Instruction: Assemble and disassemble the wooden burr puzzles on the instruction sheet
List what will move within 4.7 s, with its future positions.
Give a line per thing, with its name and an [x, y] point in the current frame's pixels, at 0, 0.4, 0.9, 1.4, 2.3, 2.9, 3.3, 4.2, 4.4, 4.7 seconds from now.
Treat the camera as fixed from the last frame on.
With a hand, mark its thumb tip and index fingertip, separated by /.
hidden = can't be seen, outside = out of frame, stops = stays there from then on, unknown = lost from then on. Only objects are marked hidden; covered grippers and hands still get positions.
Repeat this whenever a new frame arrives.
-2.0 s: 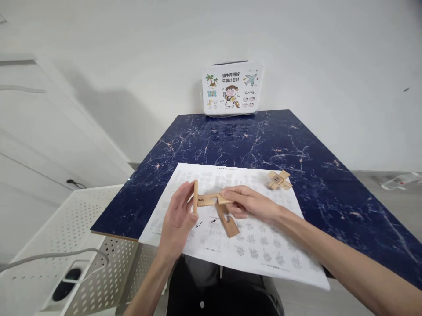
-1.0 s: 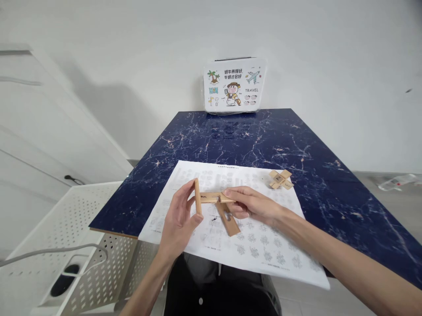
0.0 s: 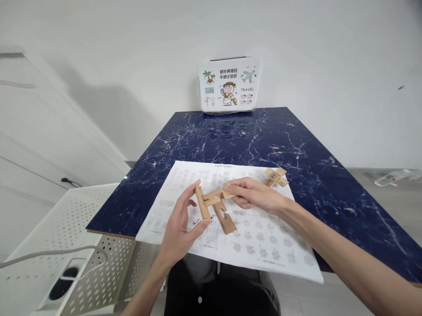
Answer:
flat notched wooden puzzle piece: [202, 203] [206, 205] [206, 205] [208, 207] [211, 210] [210, 210] [212, 209] [187, 188] [187, 188] [193, 190]
flat notched wooden puzzle piece: [218, 196] [221, 197] [221, 197] [212, 206] [204, 212] [201, 212] [202, 214] [188, 192] [188, 192] [192, 194]
flat slotted wooden puzzle piece: [225, 218] [225, 218] [225, 218] [225, 218] [225, 218] [225, 218] [225, 218] [218, 215] [217, 202] [216, 193]
left hand: [207, 217]/[196, 185] [211, 219]/[202, 186] [211, 220]/[203, 186] [215, 224]/[204, 187] [222, 232]/[203, 189] [209, 231]/[197, 187] [190, 200]/[198, 208] [187, 193]/[193, 198] [187, 194]/[194, 198] [190, 194]/[197, 202]
right hand: [222, 187]/[231, 200] [225, 188]/[235, 201] [225, 189]/[236, 202] [218, 197]/[226, 212] [210, 204]/[220, 214] [211, 202]/[220, 214] [211, 203]/[220, 214] [220, 240]/[204, 200] [215, 225]/[208, 189] [213, 216]/[214, 177]

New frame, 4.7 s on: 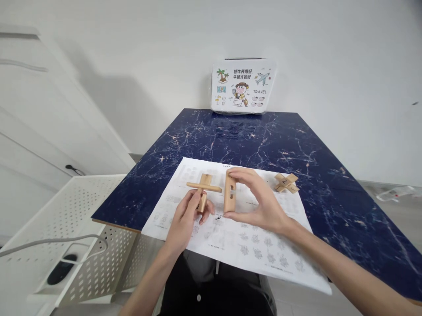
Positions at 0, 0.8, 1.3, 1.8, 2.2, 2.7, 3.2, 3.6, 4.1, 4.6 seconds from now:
flat notched wooden puzzle piece: [204, 187] [215, 201] [216, 214] [213, 196] [213, 194] [211, 193] [289, 203] [297, 193] [300, 195] [303, 197]
flat notched wooden puzzle piece: [204, 191] [206, 206] [212, 210] [208, 196] [208, 195] [211, 196] [293, 209] [302, 198] [304, 197] [306, 196]
flat slotted wooden puzzle piece: [230, 192] [225, 209] [223, 208] [217, 194] [215, 196] [213, 200] [288, 212] [299, 201] [302, 200] [305, 200]
light wooden block burr puzzle: [287, 183] [287, 183] [287, 183] [287, 183] [287, 183] [287, 183] [287, 183] [287, 183] [275, 174] [214, 202]
left hand: [202, 191]/[208, 199] [214, 201]/[193, 212] [220, 205]/[198, 216] [204, 200]/[206, 207] [203, 199]/[202, 212] [203, 198]/[202, 213] [204, 198]/[207, 200] [204, 199]/[206, 199] [204, 199]/[206, 200] [204, 198]/[208, 187]
right hand: [225, 215]/[229, 176] [229, 229]/[218, 193] [228, 233]/[212, 189] [217, 213]/[209, 177] [216, 218]/[209, 181] [215, 219]/[209, 182] [287, 225]/[292, 191] [302, 204]/[306, 182] [272, 176]/[268, 170] [216, 212]/[212, 189]

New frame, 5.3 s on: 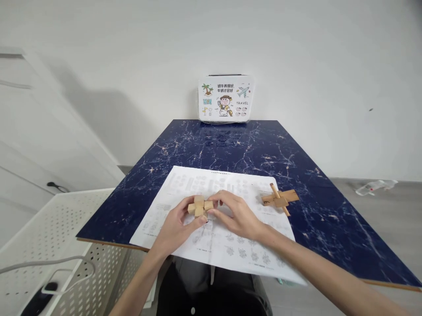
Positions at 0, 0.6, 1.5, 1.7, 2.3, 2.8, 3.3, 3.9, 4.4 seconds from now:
left hand: [207, 214]/[203, 198] [186, 203]/[202, 194] [205, 214]/[207, 197] [206, 216]/[209, 203] [204, 216]/[208, 201] [204, 219]/[202, 195] [204, 220]/[200, 194] [200, 221]/[211, 205] [203, 220]/[205, 195]
right hand: [209, 210]/[208, 205] [210, 211]/[205, 207] [211, 213]/[209, 207] [210, 214]/[207, 207] [211, 216]/[207, 209] [210, 213]/[213, 212] [210, 213]/[214, 213] [214, 218]/[206, 212] [212, 213]/[208, 205]

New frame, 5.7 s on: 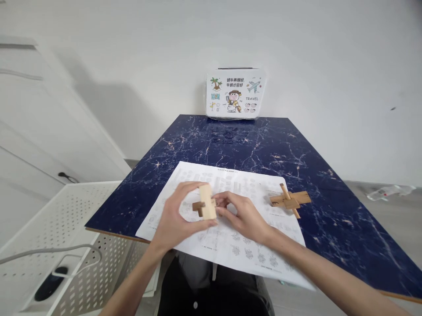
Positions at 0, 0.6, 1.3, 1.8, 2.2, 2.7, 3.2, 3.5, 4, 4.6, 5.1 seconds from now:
flat notched wooden puzzle piece: [289, 200] [289, 200] [289, 200] [289, 200] [289, 200] [289, 200] [289, 200] [289, 200] [254, 189] [216, 217] [215, 208]
flat notched wooden puzzle piece: [291, 199] [291, 199] [291, 199] [291, 199] [291, 199] [291, 199] [291, 199] [291, 199] [255, 194] [224, 213] [217, 204]
flat slotted wooden puzzle piece: [291, 203] [291, 203] [291, 203] [291, 203] [291, 203] [291, 203] [291, 203] [291, 203] [257, 195] [218, 205] [215, 201]
light wooden block burr puzzle: [206, 204] [208, 207] [196, 199] [201, 199] [201, 197] [201, 197] [177, 187] [169, 185] stops
left hand: [215, 218]/[205, 185] [185, 196]/[180, 182] [196, 204]/[185, 208] [193, 213]/[191, 205] [189, 208]/[183, 180] [210, 215]/[209, 185] [189, 193]/[179, 179] [180, 188]/[168, 171] [217, 207]/[214, 199] [223, 240]/[225, 190] [227, 231]/[218, 188]
right hand: [216, 207]/[212, 202] [221, 190]/[223, 191] [219, 191]/[217, 190] [217, 203]/[209, 194] [222, 201]/[215, 191] [221, 202]/[212, 194] [274, 212]/[264, 203] [305, 203]/[310, 185] [257, 199]/[255, 192] [224, 217]/[220, 209] [223, 213]/[220, 204]

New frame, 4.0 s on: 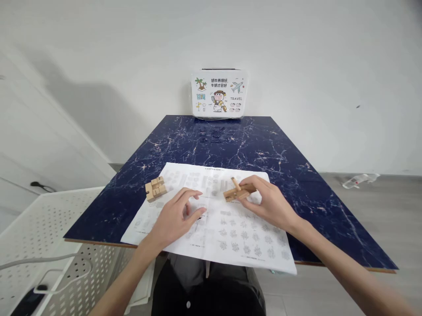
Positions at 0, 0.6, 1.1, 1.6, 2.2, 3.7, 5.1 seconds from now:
flat notched wooden puzzle piece: [237, 188] [202, 217] [200, 209] [202, 210] [201, 211] [203, 214] [207, 211]
flat notched wooden puzzle piece: [237, 192] [209, 213] [202, 205] [201, 204] [200, 204] [203, 205] [211, 193]
flat slotted wooden puzzle piece: [239, 193] [204, 206] [200, 202] [201, 200] [201, 201] [209, 194] [212, 184]
left hand: [204, 208]/[201, 200] [210, 239]/[211, 191] [214, 230]/[204, 189] [214, 234]/[204, 191] [215, 237]/[201, 190] [215, 235]/[203, 188] [205, 202]/[202, 211]
right hand: [241, 196]/[239, 190] [210, 217]/[206, 209] [209, 213]/[206, 204] [210, 210]/[205, 201] [212, 209]/[203, 199] [211, 205]/[211, 207] [223, 185]/[219, 185]

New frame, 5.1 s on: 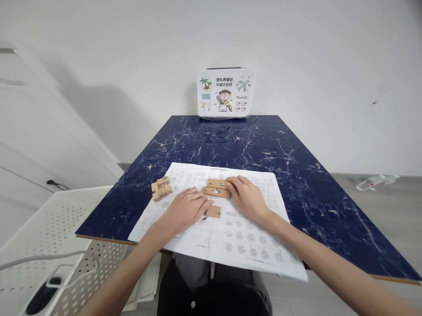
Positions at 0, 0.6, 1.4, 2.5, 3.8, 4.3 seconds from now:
flat notched wooden puzzle piece: [212, 211] [222, 189] [180, 179] [175, 180] stops
flat notched wooden puzzle piece: [216, 192] [225, 185] [186, 179] stops
flat slotted wooden puzzle piece: [218, 183] [226, 179] [192, 175] stops
light wooden block burr puzzle: [162, 188] [162, 188] [162, 188] [158, 189] [158, 189] [177, 203]
left hand: [211, 202]/[208, 211] [227, 194]/[230, 179] [194, 187]/[198, 178] [163, 200]/[151, 181] [171, 195]/[165, 182] [192, 214]/[185, 192]
right hand: [229, 184]/[225, 185] [231, 183]/[228, 180] [229, 186]/[228, 181] [232, 181]/[232, 189] [231, 191]/[244, 198] [230, 192]/[243, 199]

